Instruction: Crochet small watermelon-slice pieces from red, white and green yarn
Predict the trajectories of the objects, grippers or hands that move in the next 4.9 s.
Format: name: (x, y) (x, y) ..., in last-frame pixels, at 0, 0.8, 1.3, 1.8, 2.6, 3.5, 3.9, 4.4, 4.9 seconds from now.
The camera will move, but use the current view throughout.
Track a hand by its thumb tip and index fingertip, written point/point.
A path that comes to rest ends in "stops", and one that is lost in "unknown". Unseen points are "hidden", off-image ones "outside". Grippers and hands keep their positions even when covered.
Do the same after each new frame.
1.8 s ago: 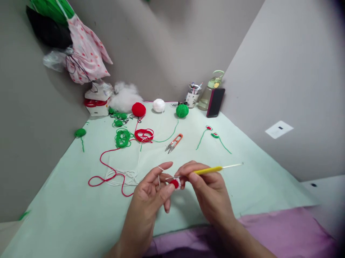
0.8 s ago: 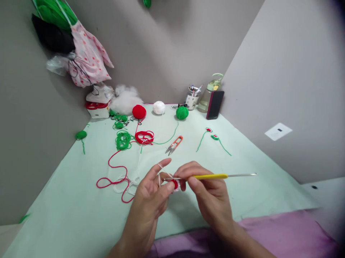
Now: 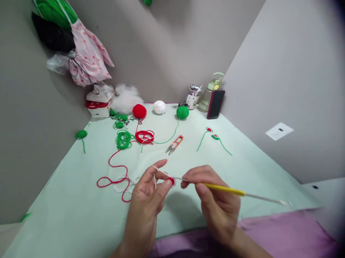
yellow-handled crochet hook: (221, 188) (215, 187) (220, 184) (215, 178) (209, 169) (212, 193) (212, 177) (211, 166) (190, 225)
left hand: (173, 174)/(165, 161) (178, 177)/(164, 156) (174, 179)/(161, 156) (173, 179)/(166, 160) (177, 180)/(172, 165) (177, 179)/(171, 164) (174, 176)/(169, 162) (176, 179)/(171, 163) (174, 179)/(170, 163)
right hand: (197, 183)/(186, 182) (192, 181)/(182, 182) (196, 182)/(184, 184) (196, 180)/(185, 182) (193, 174)/(184, 178) (184, 186)/(174, 184) (191, 178)/(182, 180) (197, 169)/(187, 177) (175, 196)/(168, 193)

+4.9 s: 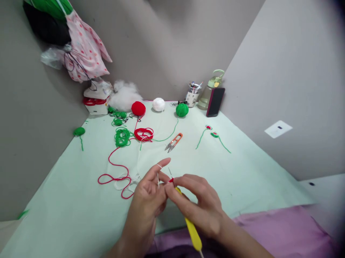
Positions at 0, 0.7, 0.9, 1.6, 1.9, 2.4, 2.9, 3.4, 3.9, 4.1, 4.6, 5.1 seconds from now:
yellow-handled crochet hook: (189, 222) (216, 186) (206, 180) (204, 213) (209, 185) (206, 180) (208, 168) (211, 166) (190, 221) (218, 179) (217, 183) (207, 180)
right hand: (174, 194)/(167, 190) (188, 182)/(179, 177) (186, 176)/(179, 178) (183, 186)/(169, 184) (184, 181)/(173, 181) (187, 175)/(178, 177) (189, 172)/(181, 174) (194, 170)/(184, 175) (174, 192)/(166, 189) (192, 180)/(181, 180) (190, 180)/(180, 177) (185, 180)/(176, 181)

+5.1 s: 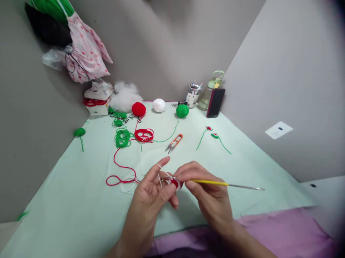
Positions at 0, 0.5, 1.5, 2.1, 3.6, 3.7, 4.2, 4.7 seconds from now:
yellow-handled crochet hook: (208, 182) (208, 172) (209, 162) (215, 210) (218, 203) (220, 173) (221, 186) (209, 165)
red and white crochet piece: (175, 184) (176, 189) (174, 187) (173, 186) (174, 188) (171, 185) (168, 186) (173, 187)
left hand: (175, 177)/(168, 158) (181, 187)/(177, 166) (174, 178)/(171, 166) (174, 179)/(172, 161) (175, 180)/(169, 159) (174, 179)/(167, 158) (173, 177)/(171, 163) (175, 179)/(171, 165)
right hand: (186, 181)/(177, 183) (191, 176)/(183, 180) (197, 167)/(190, 177) (186, 192)/(175, 188) (187, 189)/(177, 186) (196, 179)/(185, 181) (192, 183)/(182, 182) (197, 169)/(187, 176)

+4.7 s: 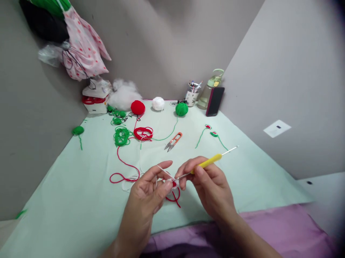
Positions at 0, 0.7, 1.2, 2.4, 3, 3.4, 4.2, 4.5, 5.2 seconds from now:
yellow-handled crochet hook: (208, 162) (193, 224) (219, 175) (203, 174) (322, 123) (247, 150) (227, 154) (222, 157) (220, 160)
red and white crochet piece: (172, 184) (172, 185) (165, 180) (173, 185) (218, 191) (268, 197) (243, 193) (238, 195) (235, 198)
loose white yarn: (128, 183) (128, 183) (140, 161) (128, 183) (104, 165) (94, 158) (96, 153) stops
loose coil of green yarn: (122, 136) (122, 136) (122, 136) (122, 136) (122, 136) (122, 136) (122, 136) (127, 139) (142, 137)
left hand: (175, 176)/(170, 163) (174, 180)/(170, 162) (167, 174)/(162, 160) (179, 179)/(172, 160) unknown
right hand: (197, 166)/(186, 173) (174, 194)/(169, 188) (197, 176)/(188, 177) (184, 174)/(176, 176) (308, 160)/(257, 165) (260, 175)/(263, 188) (232, 172)/(230, 188) (228, 175)/(226, 192) (225, 175)/(222, 192)

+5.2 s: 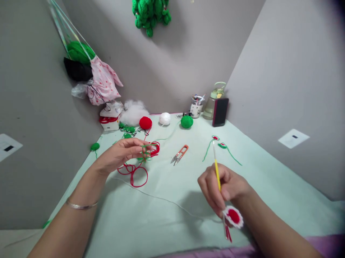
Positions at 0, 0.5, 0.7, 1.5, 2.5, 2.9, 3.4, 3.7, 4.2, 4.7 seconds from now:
yellow-handled crochet hook: (218, 176) (217, 175) (216, 175) (188, 163) (181, 180) (185, 184) (210, 189) (203, 234) (215, 200) (211, 207)
red and white crochet piece: (233, 216) (233, 212) (230, 211) (186, 184) (184, 207) (182, 215) (189, 210) (177, 203) (179, 204) (181, 201)
loose coil of green yarn: (146, 153) (168, 174) (168, 174) (131, 148) (130, 150) (130, 151) (133, 152) (137, 157) stops
loose red yarn: (133, 172) (133, 172) (142, 177) (132, 171) stops
left hand: (147, 145)/(145, 149) (148, 153)/(146, 155) (158, 160)/(159, 155) (154, 160)/(150, 164) (153, 185)/(155, 189) (162, 186)/(171, 198) (165, 178)/(164, 175) (179, 192)/(175, 171) (179, 192)/(176, 171) (180, 193)/(176, 174)
right hand: (221, 192)/(221, 209) (224, 194)/(221, 208) (222, 191)/(218, 207) (180, 169)/(172, 170) (172, 190)/(172, 198) (174, 195)/(173, 201) (189, 194)/(183, 192) (185, 205)/(173, 195) (193, 197)/(185, 192) (185, 196)/(176, 193)

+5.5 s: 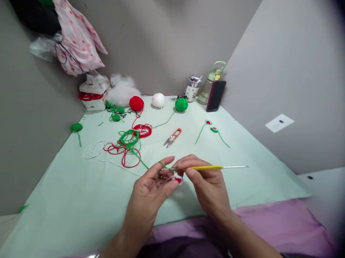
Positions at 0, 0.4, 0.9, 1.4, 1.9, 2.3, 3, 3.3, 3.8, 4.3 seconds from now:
yellow-handled crochet hook: (205, 168) (205, 175) (208, 171) (204, 167) (208, 161) (220, 180) (219, 201) (218, 205) (205, 184) (195, 161)
red and white crochet piece: (177, 178) (174, 182) (170, 187) (174, 186) (170, 185) (170, 186) (170, 183) (170, 182) (172, 178) (180, 175)
left hand: (179, 177)/(172, 159) (177, 175)/(170, 157) (172, 177)/(166, 154) (181, 183)/(172, 157) (173, 178)/(172, 163) (172, 178)/(171, 165) (172, 177)/(171, 168) (172, 173)/(169, 162) (177, 175)/(171, 158) (176, 176)/(170, 157)
right hand: (185, 169)/(177, 169) (181, 174)/(173, 172) (190, 170)/(181, 170) (186, 170)/(179, 170) (196, 165)/(189, 174) (196, 180)/(183, 186) (188, 191)/(176, 190) (186, 190)/(173, 189) (180, 177)/(172, 177) (182, 170)/(181, 167)

